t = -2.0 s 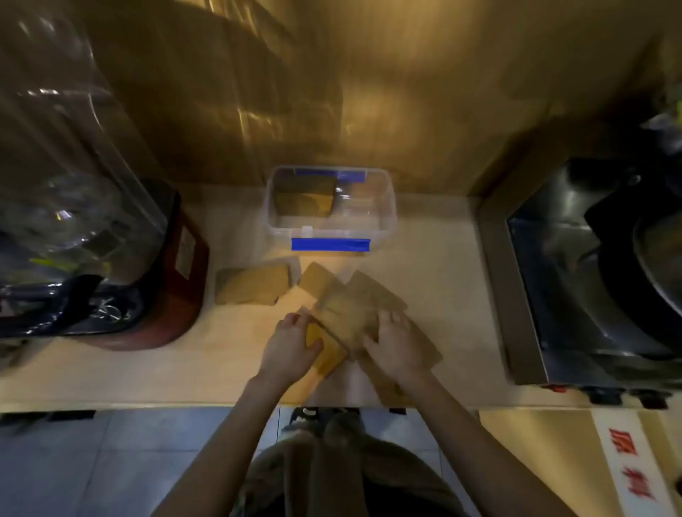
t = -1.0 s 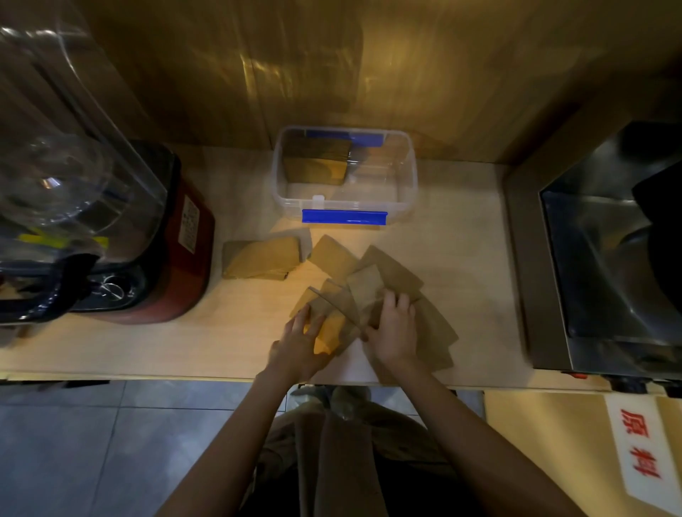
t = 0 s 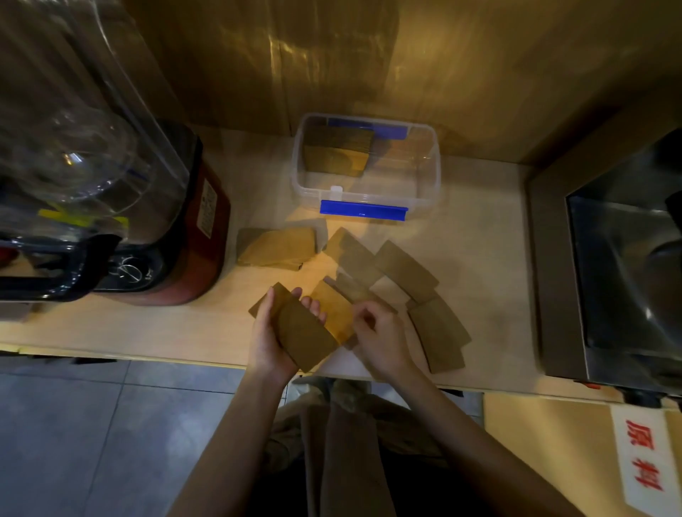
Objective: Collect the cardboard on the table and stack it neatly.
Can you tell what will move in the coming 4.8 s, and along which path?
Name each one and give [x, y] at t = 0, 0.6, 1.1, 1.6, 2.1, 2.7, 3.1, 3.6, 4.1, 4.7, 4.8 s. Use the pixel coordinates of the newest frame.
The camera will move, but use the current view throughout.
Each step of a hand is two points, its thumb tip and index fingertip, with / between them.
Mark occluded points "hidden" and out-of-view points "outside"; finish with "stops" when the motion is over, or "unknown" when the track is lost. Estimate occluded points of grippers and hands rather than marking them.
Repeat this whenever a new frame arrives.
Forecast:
brown cardboard sleeve stack: [295, 327] [276, 336] [308, 329] [322, 323] [315, 321] [350, 322] [365, 329] [365, 331] [380, 311] [363, 305] [360, 302]
brown cardboard sleeve: [357, 292] [357, 292] [357, 292] [357, 292] [356, 301] [425, 312] [441, 329] [442, 326] [389, 303] hidden hidden
brown cardboard sleeve: [435, 339] [435, 339] [435, 339] [435, 339] [435, 339] [435, 339] [462, 353] [464, 351] hidden hidden hidden
left hand: [281, 287]/[304, 290] [258, 295]/[286, 297] [288, 284]/[334, 282] [307, 285]/[330, 283] [288, 284]/[324, 280] [342, 284]/[364, 286] [364, 287]/[382, 295] [362, 290]/[385, 299] [368, 273]/[397, 278] [350, 260]/[372, 270] [345, 257]/[367, 266]
right hand: [353, 316]/[348, 310] [335, 335]/[348, 297] [322, 347]/[330, 304] [362, 319]/[356, 314] [361, 325]/[373, 290] [415, 337]/[439, 321] [427, 362]/[450, 344] [424, 356]/[449, 340] [378, 340]/[395, 308] [412, 293]/[404, 288] [414, 285]/[414, 266]

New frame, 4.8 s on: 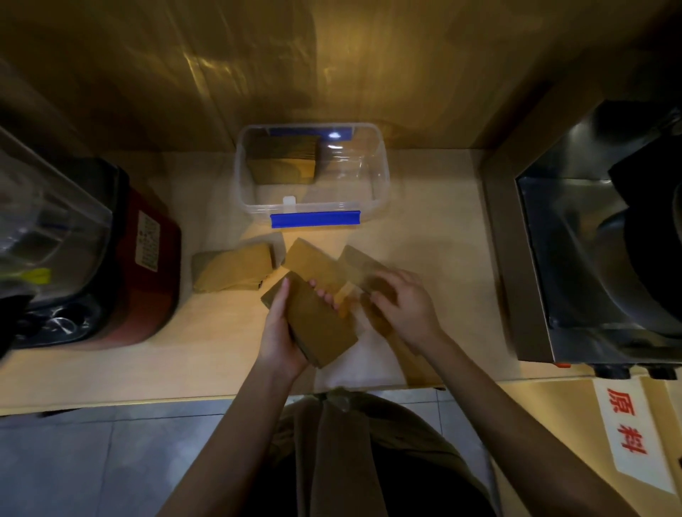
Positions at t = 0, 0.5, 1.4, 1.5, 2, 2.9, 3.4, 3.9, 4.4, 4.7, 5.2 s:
brown cardboard sleeve stack: [311, 320] [313, 315] [333, 317] [336, 319] [336, 331] [303, 317] [278, 317] [278, 304] [282, 307] [287, 309] [331, 320]
brown cardboard sleeve: [417, 323] [417, 323] [417, 323] [417, 323] [399, 313] [327, 269] hidden hidden hidden hidden hidden
brown cardboard sleeve: [367, 270] [364, 270] [336, 307] [339, 309] hidden hidden hidden hidden hidden hidden hidden
brown cardboard sleeve: [314, 264] [314, 264] [314, 264] [314, 264] [314, 264] [314, 264] [308, 263] [309, 255] [287, 300] hidden hidden
left hand: [290, 276]/[316, 281] [293, 273]/[320, 278] [312, 282]/[348, 283] [325, 284]/[351, 285] [337, 301]/[346, 292] [296, 282]/[309, 281] [268, 284]/[284, 281] [256, 268]/[285, 265] [276, 289]/[293, 272] [283, 292]/[287, 275] [311, 319]/[311, 287]
right hand: [373, 291]/[372, 270] [370, 289]/[374, 265] [332, 344]/[343, 311] [335, 347]/[347, 316] [393, 337]/[410, 304] [327, 292]/[335, 268] [314, 287]/[320, 260] [306, 281]/[317, 250] [282, 332]/[292, 289] [335, 299]/[334, 294] [356, 333]/[351, 311]

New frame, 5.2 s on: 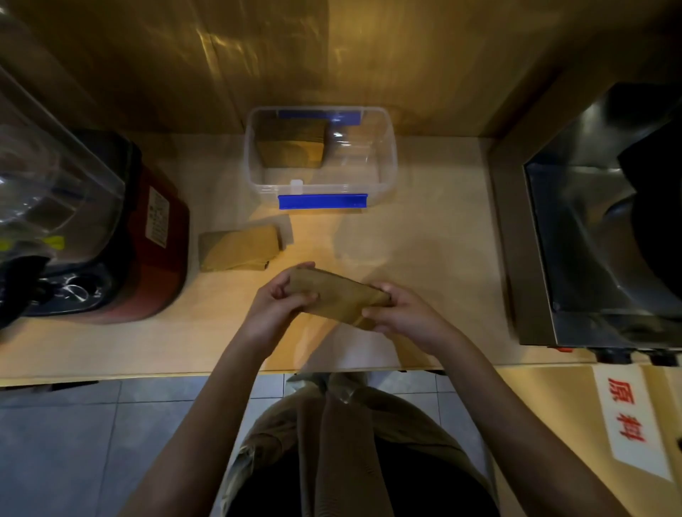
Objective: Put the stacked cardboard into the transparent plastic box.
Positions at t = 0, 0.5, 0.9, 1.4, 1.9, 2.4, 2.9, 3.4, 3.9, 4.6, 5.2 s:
brown cardboard sleeve stack: [337, 297] [339, 289] [343, 280] [307, 273] [237, 241] [241, 246] [242, 249] [272, 261] [330, 279] [329, 283] [330, 277]
left hand: [318, 295]/[318, 265] [319, 299]/[305, 266] [319, 287]/[303, 264] [276, 277]/[278, 271] [199, 243]/[198, 247] [204, 248]/[195, 245] [217, 252]/[195, 251] [254, 271]/[240, 253] [313, 296]/[298, 261] [320, 302]/[293, 260] [313, 297]/[291, 258]
right hand: [361, 311]/[356, 290] [362, 298]/[364, 275] [367, 288]/[374, 263] [332, 268]/[335, 256] [261, 226]/[266, 232] [259, 234]/[266, 231] [254, 248]/[257, 247] [285, 273]/[285, 258] [347, 296]/[353, 261] [339, 300]/[366, 250] [352, 294]/[362, 260]

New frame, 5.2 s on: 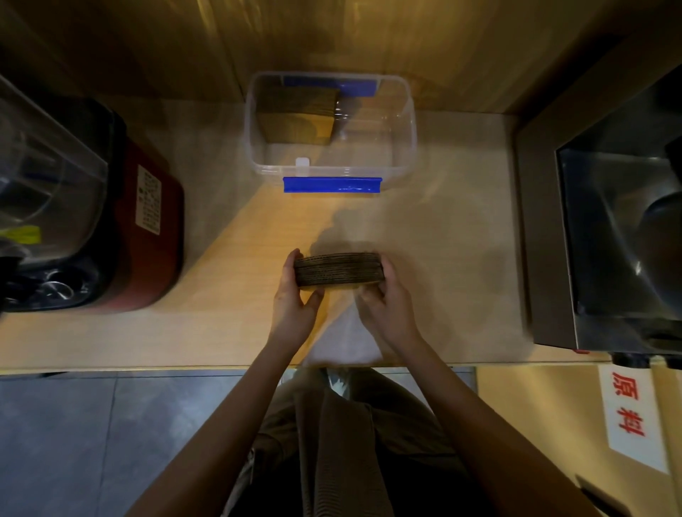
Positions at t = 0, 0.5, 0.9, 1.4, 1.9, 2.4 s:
brown cardboard sleeve stack: [339, 270] [338, 271] [334, 257] [305, 131] [304, 136] [302, 129]
left hand: [320, 291]/[297, 249] [310, 289]/[300, 251] [305, 273]/[307, 248] [272, 150]/[268, 114] [278, 139]/[271, 117] [270, 140]/[264, 100]
right hand: [363, 288]/[373, 251] [354, 286]/[365, 249] [356, 278]/[353, 245] [331, 155]/[332, 116] [319, 152]/[322, 127] [327, 128]/[324, 115]

